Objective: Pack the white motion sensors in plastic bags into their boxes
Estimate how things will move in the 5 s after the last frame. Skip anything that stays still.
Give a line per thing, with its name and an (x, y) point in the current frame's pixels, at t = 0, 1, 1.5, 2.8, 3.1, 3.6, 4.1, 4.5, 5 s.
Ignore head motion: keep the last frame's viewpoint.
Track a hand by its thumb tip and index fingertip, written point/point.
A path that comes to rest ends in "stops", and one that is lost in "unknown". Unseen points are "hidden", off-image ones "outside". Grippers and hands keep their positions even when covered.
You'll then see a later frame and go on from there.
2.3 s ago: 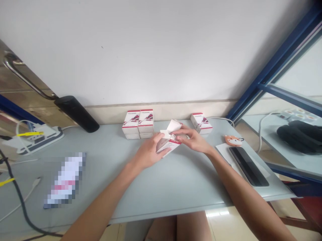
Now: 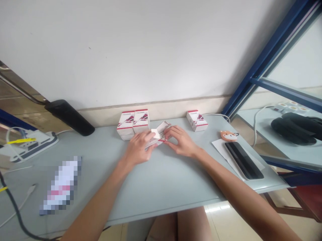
red and white product box: (156, 139) (157, 140) (159, 141) (172, 119) (169, 122) (164, 123) stops
white motion sensor: hidden hidden hidden hidden (201, 113) (159, 140) (156, 139) (157, 137) (163, 145)
clear plastic bag: hidden hidden hidden hidden (204, 113) (163, 136) (195, 121) (190, 124) (192, 126)
small white mounting bracket: (164, 137) (179, 134) hidden (176, 132) stops
left hand: (154, 144)/(156, 135) (155, 143)/(157, 135) (159, 145)/(164, 140) (162, 127)/(175, 116) (163, 132)/(172, 123) (153, 133)/(160, 133) (151, 135)/(155, 132) (151, 134)/(157, 130) (158, 138)/(170, 137)
right hand: (166, 143)/(166, 142) (172, 132)/(171, 132) (167, 134)/(166, 134) unknown

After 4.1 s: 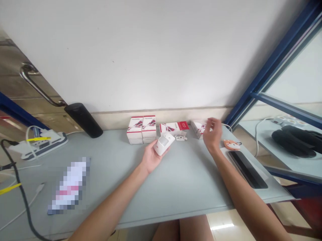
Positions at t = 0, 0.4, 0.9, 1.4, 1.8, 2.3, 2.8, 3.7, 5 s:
white motion sensor: (164, 143) (164, 142) (171, 149) (175, 155) (174, 155) (170, 156) (172, 156) (167, 152) (166, 149)
clear plastic bag: (201, 129) (197, 131) (198, 133) hidden hidden hidden hidden hidden (190, 136)
left hand: (159, 139)/(162, 137) (160, 138)/(164, 134) (166, 142)/(177, 142) (171, 148)/(181, 147) (170, 148)/(181, 151) (167, 149)/(178, 153) (169, 150)/(179, 153) (164, 146)/(174, 149) (162, 145)/(172, 146)
right hand: (210, 122)/(208, 120) (195, 132)/(191, 129) (178, 134)/(175, 140) (200, 119)/(199, 123) (213, 115)/(213, 120) (221, 115)/(217, 117) (222, 115)/(220, 121) (181, 136)/(187, 143) (198, 129)/(193, 126)

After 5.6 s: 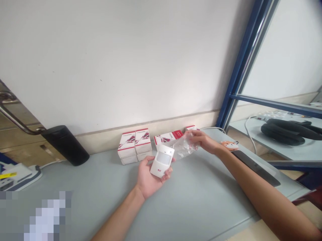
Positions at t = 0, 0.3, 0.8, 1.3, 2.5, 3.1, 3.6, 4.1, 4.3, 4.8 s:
white motion sensor: (162, 161) (161, 161) (163, 162) (165, 164) (163, 160) (168, 158) (168, 155) (168, 155) (168, 156) (161, 152)
clear plastic bag: (184, 145) (185, 142) (185, 142) (183, 145) (169, 141) (172, 141) (169, 146) (168, 151) (168, 152) (161, 151)
left hand: (157, 157)/(170, 156) (156, 157)/(169, 155) (158, 157)/(170, 157) (161, 158)/(173, 156) (160, 155)/(162, 145) (166, 156)/(166, 151) (166, 156)/(164, 150) (170, 163)/(168, 156) (171, 168)/(168, 155) (159, 151)/(160, 147)
right hand: (189, 140)/(184, 137) (191, 132)/(187, 131) (192, 130)/(188, 132) (189, 138)/(184, 134) (173, 149)/(169, 143) (173, 156)/(168, 151) (171, 165)/(167, 155) (172, 170)/(167, 162) (171, 170)/(168, 159) (169, 160)/(177, 162)

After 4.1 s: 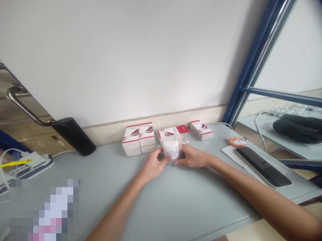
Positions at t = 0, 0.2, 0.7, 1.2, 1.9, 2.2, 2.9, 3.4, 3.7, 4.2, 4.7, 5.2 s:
red and white product box: (168, 133) (168, 133) (168, 133) (168, 133) (168, 133) (168, 133) (168, 133) (168, 133) (183, 130) (187, 157) (170, 174) (170, 169)
white motion sensor: (171, 149) (171, 149) (165, 145) (162, 144) (167, 146) (167, 150) (165, 161) (180, 135) (206, 118) (187, 126) (175, 142) hidden
clear plastic bag: (172, 145) (171, 146) (164, 145) (163, 144) (168, 145) (167, 150) (165, 158) (180, 133) (206, 118) (187, 125) (175, 140) hidden
left hand: (173, 157)/(171, 149) (174, 161)/(171, 149) (162, 144)/(163, 141) (160, 143)/(158, 137) (170, 150)/(164, 141) (160, 143)/(172, 147) (161, 142)/(161, 156) (170, 140)/(169, 137) (176, 134)/(174, 127) (166, 139)/(174, 145) (162, 151)/(173, 157) (159, 148)/(170, 152)
right hand: (174, 164)/(170, 156) (174, 163)/(171, 153) (173, 154)/(180, 156) (176, 140)/(175, 138) (180, 137)/(181, 141) (177, 141)/(179, 146) (167, 174)/(166, 149) (180, 146)/(180, 124) (199, 122)/(209, 109) (186, 141)/(194, 114) (180, 150)/(176, 131) (179, 148)/(174, 143)

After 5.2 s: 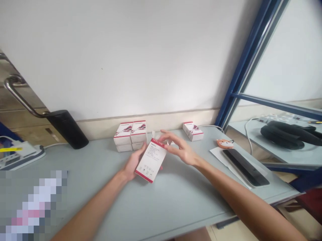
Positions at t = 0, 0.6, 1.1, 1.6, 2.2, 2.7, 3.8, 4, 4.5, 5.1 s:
red and white product box: (151, 161) (154, 148) (155, 146) (153, 146) (156, 146) (155, 147) (159, 152) (159, 154) (161, 151) (163, 148)
small white mounting bracket: hidden (172, 140) (162, 140) (160, 141) (158, 142) (157, 144) hidden hidden hidden hidden
left hand: (149, 144)/(160, 150) (158, 150)/(151, 136) (160, 152)/(155, 139) (158, 151)/(148, 135) (158, 154)/(145, 134) (159, 155)/(144, 135) (160, 155)/(156, 145) (161, 155)/(152, 141) (161, 154)/(154, 138) (162, 152)/(156, 140)
right hand: (166, 144)/(162, 140) (171, 141)/(171, 139) (169, 142)/(168, 139) (164, 147)/(155, 141) (176, 132)/(174, 131) (167, 142)/(165, 144) (167, 144)/(166, 144) (166, 144)/(165, 138) (167, 142)/(164, 141) (167, 142)/(162, 138)

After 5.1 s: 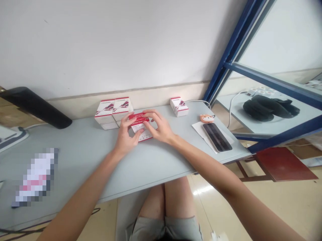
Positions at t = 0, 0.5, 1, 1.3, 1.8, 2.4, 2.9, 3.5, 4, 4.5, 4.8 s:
red and white product box: (141, 128) (142, 124) (142, 120) (142, 120) (142, 120) (140, 116) (143, 115) (141, 116) (134, 119) (94, 110) (98, 110)
left hand: (143, 131)/(135, 119) (142, 130)/(135, 116) (142, 129)/(136, 115) (142, 129)/(135, 115) (142, 130)/(133, 116) (135, 124)/(129, 116) (137, 128)/(127, 111) (136, 129)/(126, 112) (137, 127)/(134, 119) (88, 112)/(84, 108) (88, 110)/(84, 105)
right hand: (145, 122)/(141, 118) (144, 122)/(142, 120) (146, 120)/(144, 118) (145, 120)/(144, 115) (145, 120)/(143, 112) (146, 125)/(148, 107) (147, 124)/(149, 113) (147, 126)/(149, 112) (141, 134)/(138, 118) (216, 128)/(216, 127) (213, 137)/(220, 132)

